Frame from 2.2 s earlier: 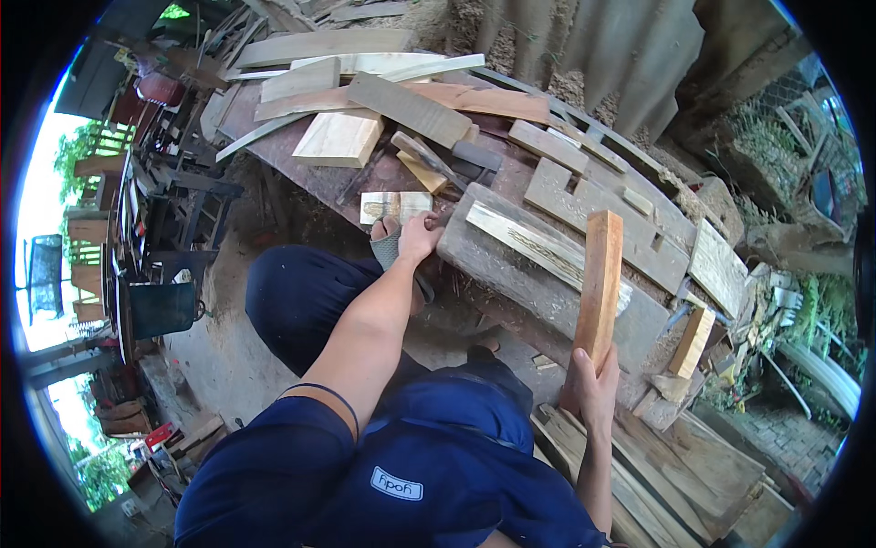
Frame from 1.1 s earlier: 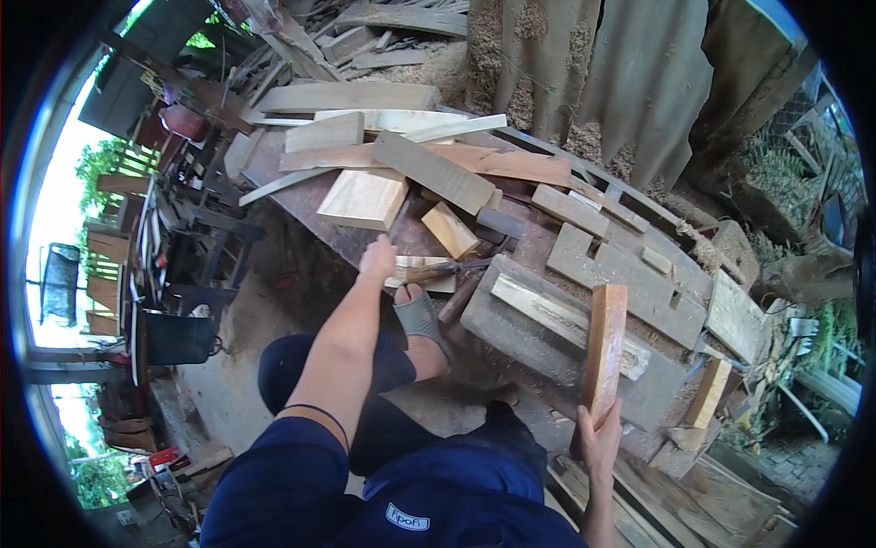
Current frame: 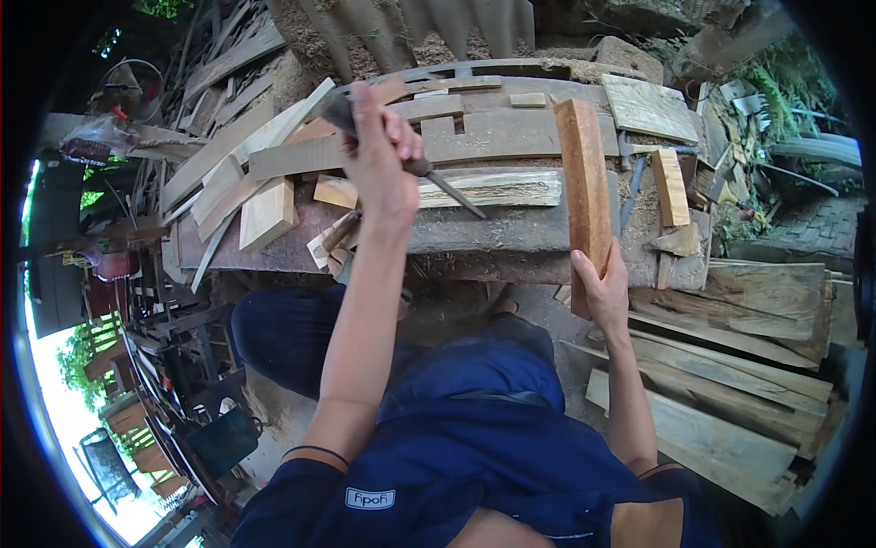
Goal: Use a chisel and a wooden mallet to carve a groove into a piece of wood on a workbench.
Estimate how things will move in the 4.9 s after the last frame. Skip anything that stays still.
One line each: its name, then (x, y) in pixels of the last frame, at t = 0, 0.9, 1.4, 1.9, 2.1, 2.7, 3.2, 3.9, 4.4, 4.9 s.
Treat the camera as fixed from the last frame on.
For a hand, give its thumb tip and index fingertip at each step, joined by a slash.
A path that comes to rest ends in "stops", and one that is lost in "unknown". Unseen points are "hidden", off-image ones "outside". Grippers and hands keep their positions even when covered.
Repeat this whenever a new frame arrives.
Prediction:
long brown wooden block mallet: (586, 200) (586, 208) (586, 212) (637, 208) (649, 204) (708, 208) (646, 198) (614, 192) (597, 184) (605, 177)
narrow chisel with dark handle: (404, 158) (463, 143) (479, 146) (582, 236) (584, 238) (578, 211) (516, 178) (382, 136) (430, 150) (504, 181)
pale grooved wood strip: (479, 189) (479, 189) (479, 189) (479, 189) (479, 189) (476, 211) (458, 218) (412, 222) stops
left hand: (359, 90)/(383, 116) (463, 113)/(449, 103) (518, 130)/(505, 143) (624, 261)/(606, 244) (623, 260)/(609, 245) (623, 224)/(612, 218) (567, 163)/(542, 170) (412, 91)/(421, 121) (476, 113)/(462, 141) (557, 178)/(542, 172)

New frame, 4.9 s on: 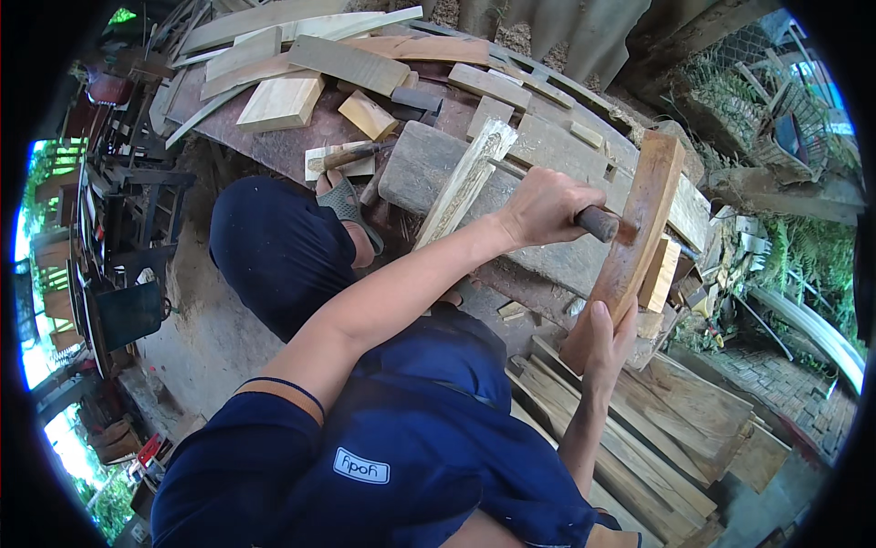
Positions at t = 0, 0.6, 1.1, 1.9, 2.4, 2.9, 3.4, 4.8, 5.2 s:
long brown wooden block mallet: (637, 247) (662, 222) (689, 201) (606, 180) (617, 212) (725, 238) (628, 203) (697, 226) (687, 212)
narrow chisel with dark handle: (558, 201) (557, 177) (551, 167) (531, 168) (462, 81) (544, 155) (546, 181) (517, 137) (546, 184)
left hand: (597, 224)/(588, 211) (602, 195)/(590, 181) (595, 177)/(580, 169) (582, 183)/(573, 176) (501, 54)/(491, 88) (596, 152)/(584, 155) (604, 191)/(592, 189) (570, 126)/(545, 143) (597, 193)/(586, 184)
right hand: (600, 302)/(615, 281) (623, 286)/(640, 263) (643, 276)/(659, 246) (588, 281)/(619, 244) (587, 283)/(603, 255) (638, 308)/(660, 261) (598, 289)/(628, 256) (615, 295)/(645, 257) (600, 289)/(632, 257)

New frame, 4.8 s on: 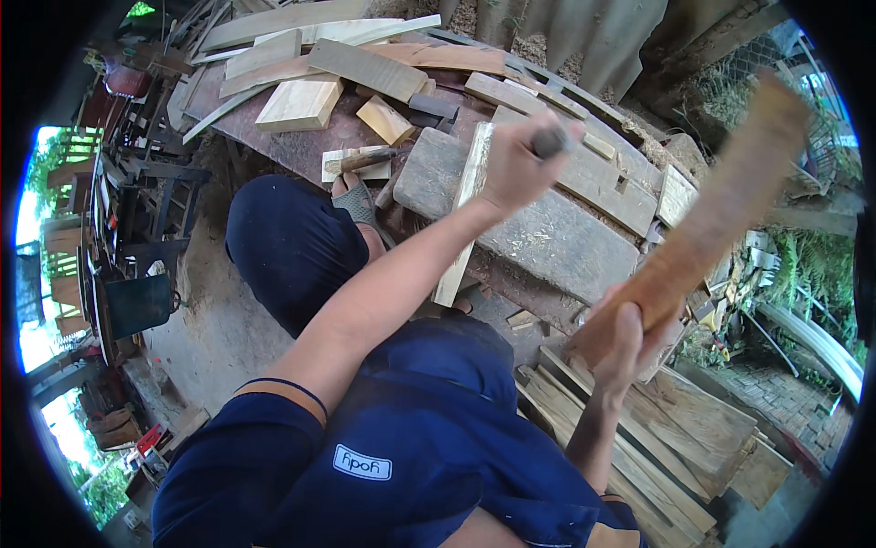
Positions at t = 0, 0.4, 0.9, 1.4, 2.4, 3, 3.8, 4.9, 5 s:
long brown wooden block mallet: (702, 236) (693, 222) (623, 221) (629, 222) (607, 214) (606, 217) (663, 175) (593, 204) (610, 188)
narrow chisel with dark handle: (531, 147) (557, 193) (467, 80) (494, 119) (445, 99) (443, 93) (533, 165) (459, 102) (472, 104)
left hand: (582, 136)/(558, 152) (607, 204)/(596, 194) (506, 60)/(498, 88) (531, 94)/(514, 124) (462, 48)/(453, 77) (476, 65)/(467, 96) (583, 160)/(563, 159) (490, 72)/(483, 102) (503, 76)/(494, 107)
right hand: (621, 302)/(652, 266) (606, 296)/(639, 265) (584, 287)/(608, 266) (589, 291)/(613, 266) (577, 281)/(599, 264) (576, 281)/(597, 265) (605, 257)/(634, 225) (567, 277)/(593, 255) (576, 274)/(605, 243)

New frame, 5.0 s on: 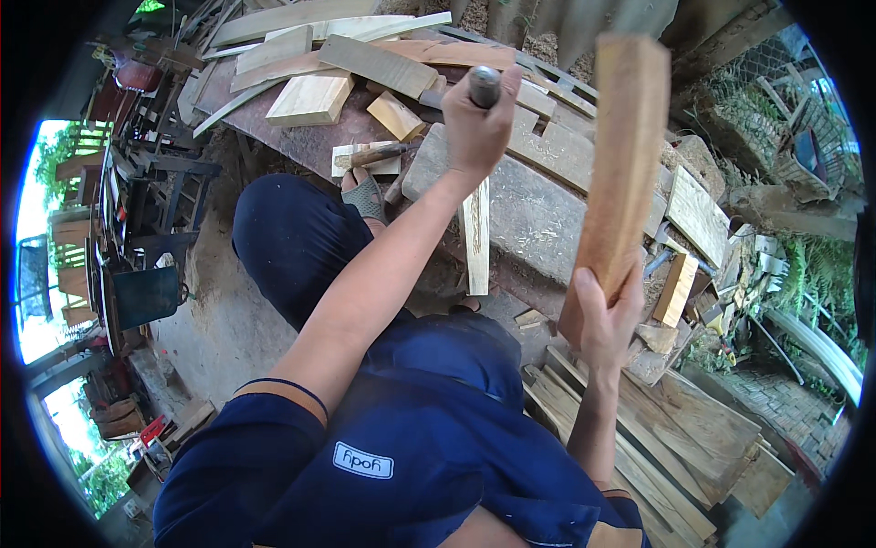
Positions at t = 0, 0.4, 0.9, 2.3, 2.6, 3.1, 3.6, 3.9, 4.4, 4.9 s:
long brown wooden block mallet: (620, 185) (645, 160) (596, 144) (627, 176) (730, 219) (609, 170) (577, 174) (596, 188) (691, 183) (597, 166)
narrow chisel with dark handle: (482, 99) (480, 97) (527, 147) (493, 106) (548, 170) (534, 171) (442, 97) (438, 107) (479, 118) (525, 168)
left hand: (513, 71)/(504, 102) (514, 69)/(502, 102) (582, 129)/(562, 135) (529, 81)/(513, 112) (605, 155)/(578, 166) (592, 166)/(572, 168) (471, 65)/(467, 95) (464, 70)/(458, 102) (505, 87)/(500, 119) (583, 161)/(562, 156)
right hand: (584, 271)/(614, 241) (599, 254)/(630, 217) (595, 244)/(627, 208) (592, 260)/(620, 230) (642, 281)/(668, 229) (602, 266)/(635, 230) (556, 261)/(588, 228) (573, 265)/(599, 243) (620, 268)/(661, 221) (580, 262)/(614, 223)

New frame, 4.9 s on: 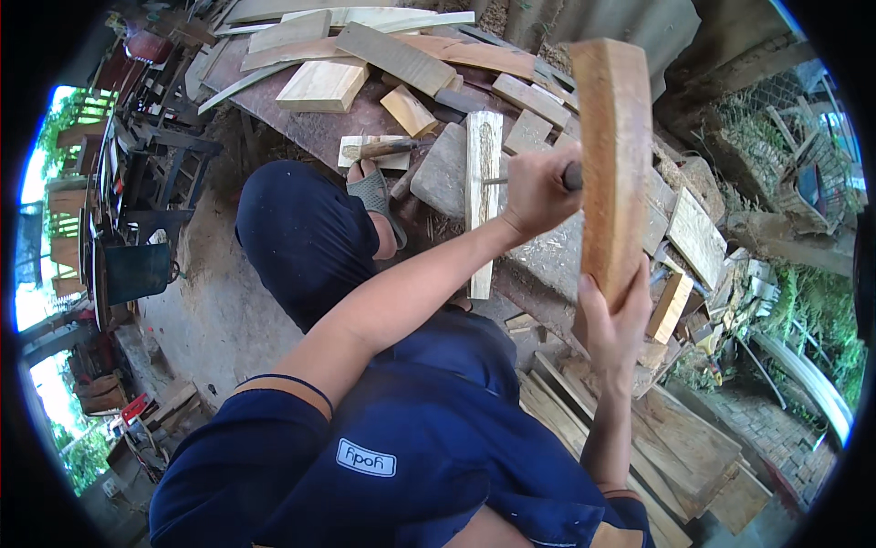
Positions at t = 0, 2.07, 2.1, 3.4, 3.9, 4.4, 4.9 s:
long brown wooden block mallet: (615, 185) (618, 224) (617, 224) (612, 211) (610, 222) (616, 203) (624, 213)
narrow chisel with dark handle: (542, 178) (477, 106) (477, 107) (527, 129) (493, 115) (538, 196) (498, 114)
left hand: (600, 177)/(580, 170) (507, 77)/(497, 113) (508, 80)/(497, 116) (567, 121)/(551, 133) (531, 93)/(517, 124) (599, 195)/(579, 195) (540, 98)/(526, 126)
right hand: (590, 278)/(625, 242) (580, 294)/(609, 274) (579, 295)/(607, 275) (579, 291)/(611, 269) (574, 292)/(602, 272) (588, 307)/(629, 268) (577, 298)/(609, 272)

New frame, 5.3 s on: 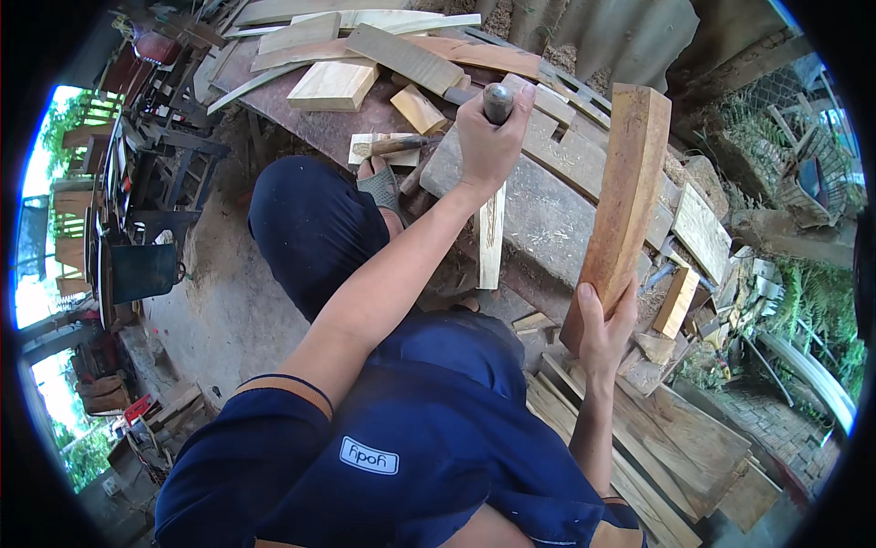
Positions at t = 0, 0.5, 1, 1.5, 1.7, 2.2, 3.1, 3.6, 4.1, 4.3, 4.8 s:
long brown wooden block mallet: (624, 210) (625, 203) (620, 211) (619, 217) (632, 208) (700, 217) (603, 207) (664, 161) (616, 176) (612, 174) (596, 138)
narrow chisel with dark handle: (495, 114) (548, 190) (512, 107) (491, 114) (502, 128) (549, 188) (475, 85) (484, 92) (481, 91) (486, 92) (531, 145)
left hand: (525, 91)/(517, 122) (608, 189)/(585, 190) (553, 93)/(537, 114) (522, 89)/(510, 119) (542, 104)/(528, 136) (601, 187)/(585, 180) (501, 56)/(492, 86) (513, 62)/(506, 95) (509, 63)/(500, 96) (514, 63)/(507, 95) (585, 121)/(564, 127)
right hand: (587, 282)/(612, 262) (597, 290)/(633, 256) (590, 284)/(617, 265) (586, 285)/(612, 268) (595, 287)/(623, 260) (607, 292)/(644, 262) (577, 278)/(602, 262) (616, 242)/(644, 215) (586, 252)/(613, 227) (582, 252)/(608, 229) (602, 221)/(633, 189)

